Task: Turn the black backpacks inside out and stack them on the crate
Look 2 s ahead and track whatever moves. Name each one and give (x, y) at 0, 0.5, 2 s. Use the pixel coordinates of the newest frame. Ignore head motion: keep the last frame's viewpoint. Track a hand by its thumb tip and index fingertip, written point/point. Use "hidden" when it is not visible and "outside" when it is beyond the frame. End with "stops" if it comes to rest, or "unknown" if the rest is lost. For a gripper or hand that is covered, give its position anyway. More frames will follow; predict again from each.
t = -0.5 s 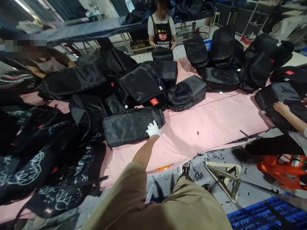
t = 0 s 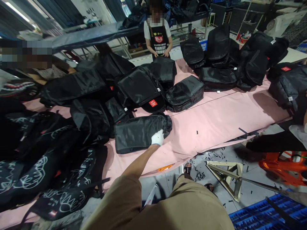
black backpack with white print: (142, 132) (192, 153) (290, 209)
left hand: (163, 133)/(163, 132) (209, 157)/(210, 154) (266, 179)/outside

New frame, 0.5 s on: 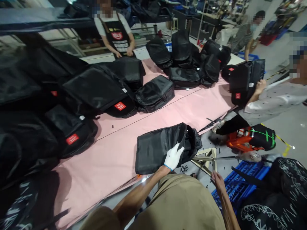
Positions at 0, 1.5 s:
black backpack with white print: (167, 148) (237, 167)
left hand: (182, 148)/(183, 145) (224, 152)/(247, 147)
right hand: (211, 162)/(212, 163) (262, 175)/(260, 166)

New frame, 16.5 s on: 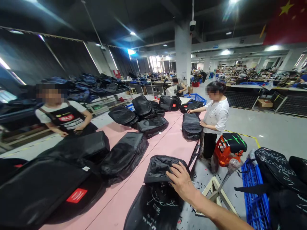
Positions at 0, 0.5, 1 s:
black backpack with shiny lining: (158, 192) (170, 192) (206, 199)
right hand: (169, 179)/(165, 172) (181, 187)/(176, 181) (236, 191)/(232, 182)

